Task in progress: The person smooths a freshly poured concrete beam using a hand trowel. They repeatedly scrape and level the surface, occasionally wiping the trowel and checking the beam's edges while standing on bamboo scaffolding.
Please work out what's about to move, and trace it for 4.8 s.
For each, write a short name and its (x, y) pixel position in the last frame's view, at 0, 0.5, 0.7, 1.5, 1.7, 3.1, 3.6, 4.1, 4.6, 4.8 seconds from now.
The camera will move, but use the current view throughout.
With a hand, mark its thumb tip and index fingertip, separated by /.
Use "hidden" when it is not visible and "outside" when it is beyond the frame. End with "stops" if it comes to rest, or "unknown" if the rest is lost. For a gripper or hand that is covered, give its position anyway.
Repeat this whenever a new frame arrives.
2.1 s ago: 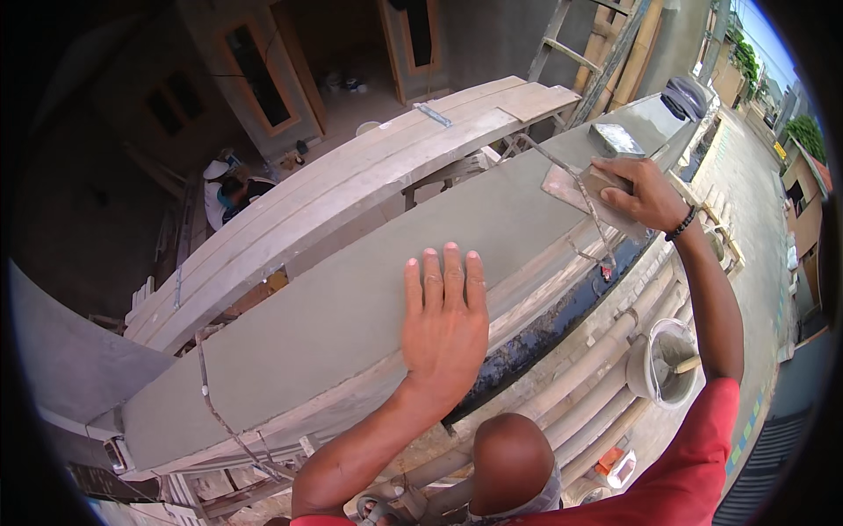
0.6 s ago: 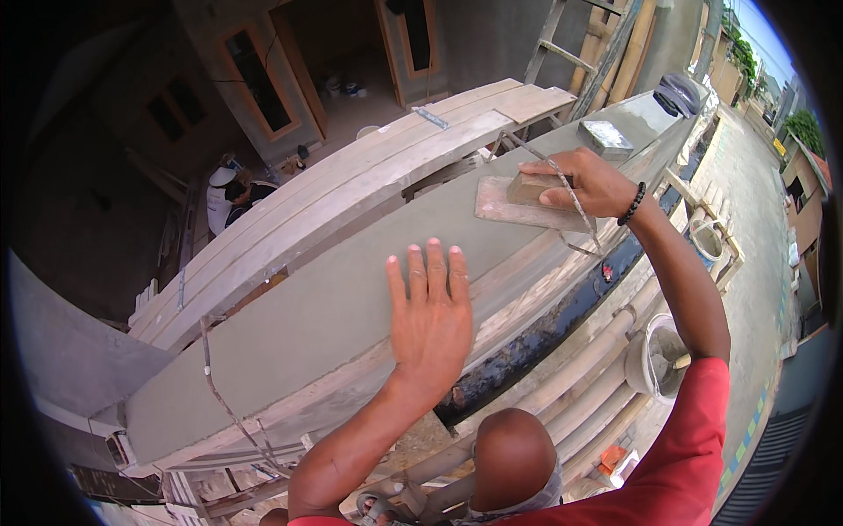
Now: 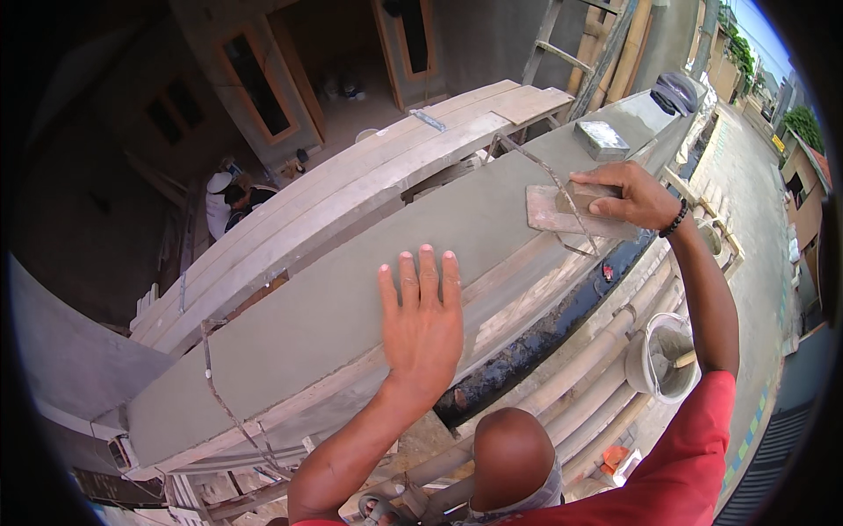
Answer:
rectangular hand trowel (float): (580, 209) (583, 178) (536, 177) (554, 161) (579, 185) (552, 164) (543, 167) (534, 185) (565, 179) (535, 163)
right hand: (595, 208)/(575, 177) (596, 174)/(590, 147) (547, 172)/(544, 154) (562, 161)/(561, 145) (586, 174)/(582, 158) (561, 164)/(559, 150) (554, 162)/(554, 150) (553, 181)/(545, 158) (577, 173)/(576, 160) (546, 161)/(545, 147)

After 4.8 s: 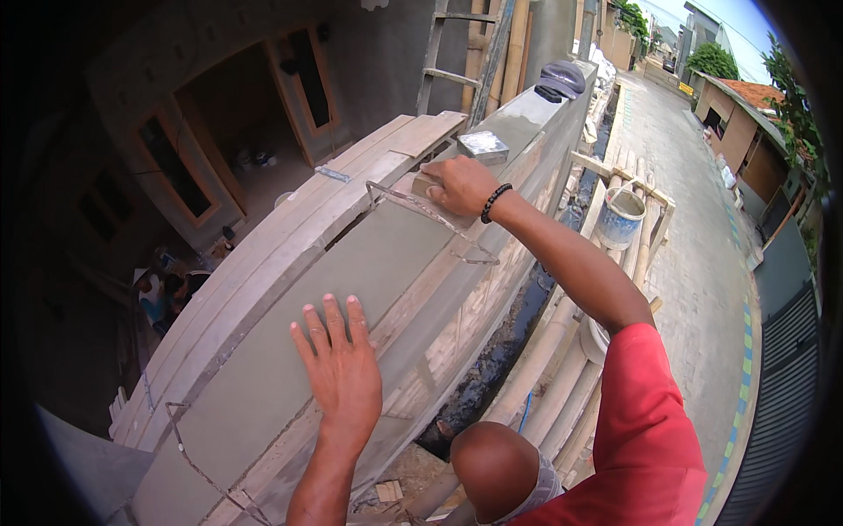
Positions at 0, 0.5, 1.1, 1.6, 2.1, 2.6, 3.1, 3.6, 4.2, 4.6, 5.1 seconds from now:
rectangular hand trowel (float): (427, 193) (432, 215) (467, 172) (438, 184) (447, 214) (483, 190) (455, 191) (509, 186) (471, 182) (468, 186) (450, 190)
right hand: (436, 189)/(433, 175) (446, 210)/(433, 189) (473, 171)/(466, 149) (448, 181)/(440, 161) (462, 199)/(447, 179) (489, 184)/(474, 163) (474, 184)/(461, 162) (525, 180)/(516, 155) (481, 179)/(467, 160) (479, 181)/(464, 161) (465, 187)/(447, 168)

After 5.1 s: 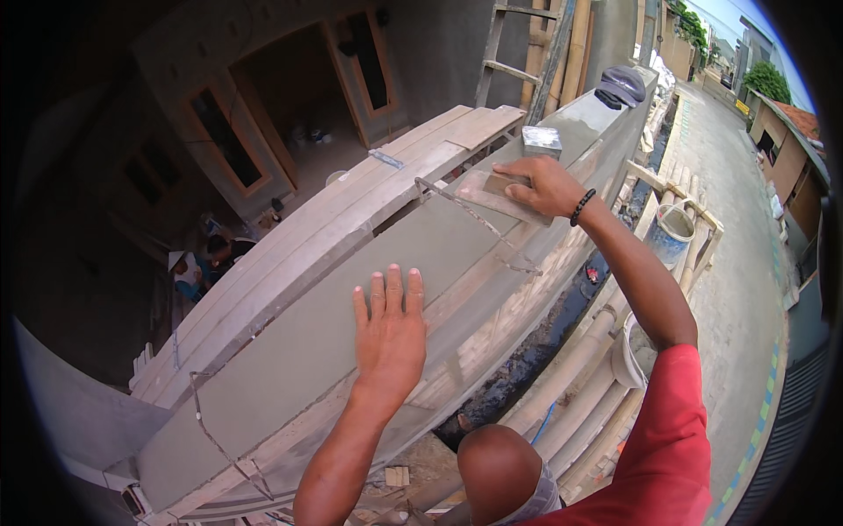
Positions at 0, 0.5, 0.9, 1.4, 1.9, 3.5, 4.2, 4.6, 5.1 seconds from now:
rectangular hand trowel (float): (497, 193) (448, 230) (529, 193) (526, 200) (435, 291) (358, 279) (310, 357) (407, 250) (418, 251)
left hand: (421, 322)/(412, 273) (398, 341)/(385, 295) (388, 351)/(373, 308) (375, 373)/(352, 328) (367, 388)/(333, 347) (337, 412)/(292, 381) (325, 414)/(280, 386) (325, 413)/(281, 385) (358, 427)/(314, 387)
right hand: (511, 193)/(496, 171) (468, 229)/(444, 208) (540, 190)/(524, 167) (543, 198)/(529, 172) (462, 290)/(436, 250) (367, 273)/(345, 251) (326, 345)/(298, 323) (414, 241)/(399, 216) (427, 250)/(409, 225)

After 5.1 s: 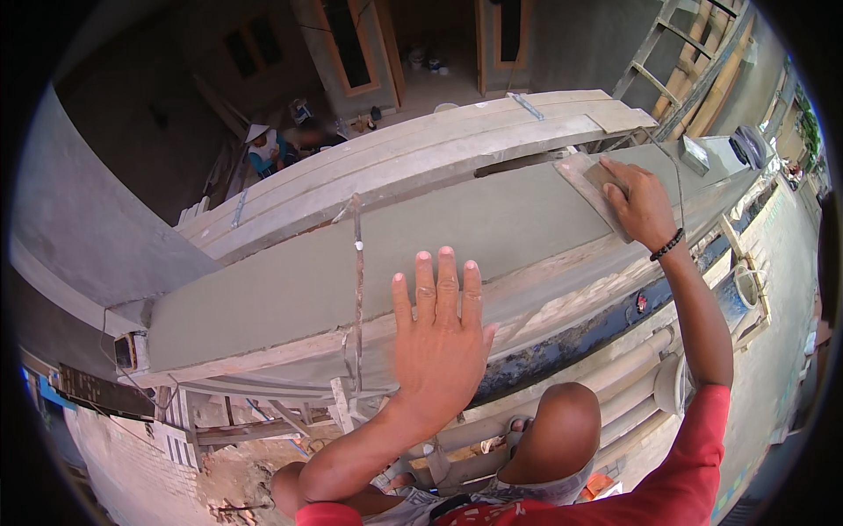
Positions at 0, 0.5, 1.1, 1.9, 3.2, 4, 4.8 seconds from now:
rectangular hand trowel (float): (593, 189) (404, 272) (453, 261) (608, 212) (552, 260) (383, 277) (360, 280)
left hand: (483, 331)/(466, 270) (442, 431)/(460, 393) (310, 367)/(271, 321) (343, 347)/(326, 311) (348, 284)/(348, 276) (289, 317)/(283, 298) (292, 337)/(274, 308)
right hand: (602, 191)/(593, 164) (439, 260)/(410, 233) (489, 260)/(459, 232) (627, 210)/(619, 180) (581, 269)/(575, 234) (421, 276)/(383, 250) (398, 274)/(364, 252)

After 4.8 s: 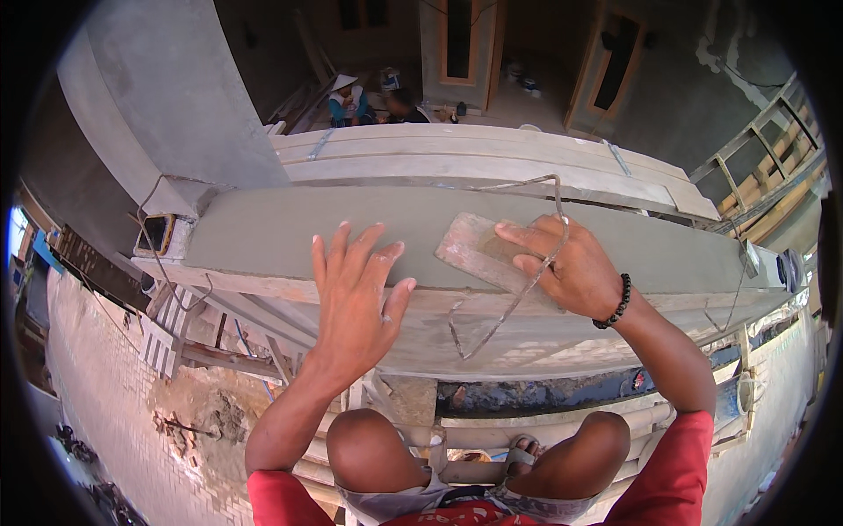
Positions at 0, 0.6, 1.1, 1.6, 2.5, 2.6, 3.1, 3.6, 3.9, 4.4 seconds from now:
rectangular hand trowel (float): (494, 255) (577, 269) (443, 248) (667, 265) (623, 245) (569, 243) (664, 246) (668, 266) (618, 273) (632, 260)
left hand: (399, 285)/(394, 249) (385, 307)/(361, 254) (396, 310)/(369, 260) (453, 317)/(437, 255) (461, 320)/(464, 255) (457, 320)/(461, 256) (472, 318)/(469, 253) (465, 312)/(475, 246) (459, 307)/(475, 243) (452, 312)/(470, 246)
right hand: (532, 263)/(511, 231) (607, 278)/(602, 240) (480, 256)/(460, 225) (676, 266)/(677, 241) (639, 251)/(637, 226) (593, 253)/(587, 224) (674, 250)/(673, 229) (681, 271)/(679, 248) (642, 282)/(636, 255) (655, 266)/(652, 240)

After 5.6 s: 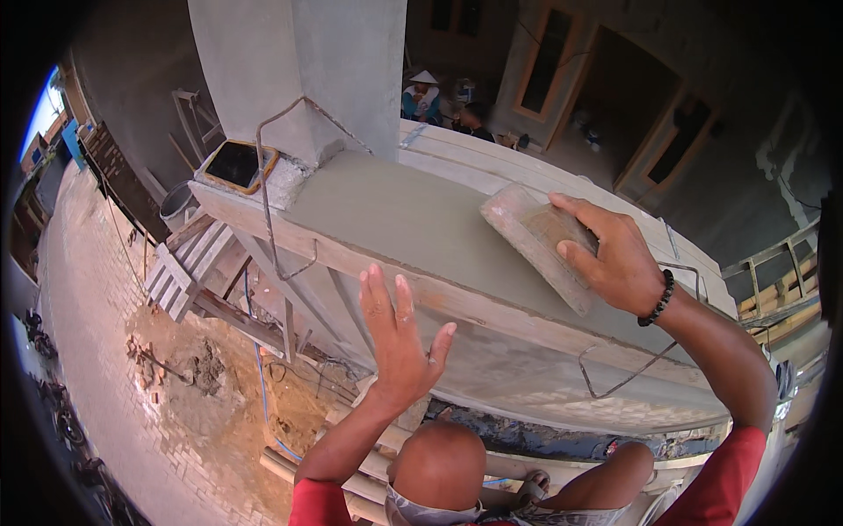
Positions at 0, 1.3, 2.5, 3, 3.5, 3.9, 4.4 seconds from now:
rectangular hand trowel (float): (540, 242) (411, 186) (393, 185) (383, 179) (578, 214) (387, 187) (534, 259)
left hand: (449, 324)/(404, 274) (427, 271)/(359, 236) unknown
right hand: (569, 250)/(557, 204) (428, 180)/(415, 153) (416, 171)/(401, 148) (401, 164)/(384, 145) (589, 206)/(576, 177) (405, 174)/(394, 150) (562, 264)/(542, 222)

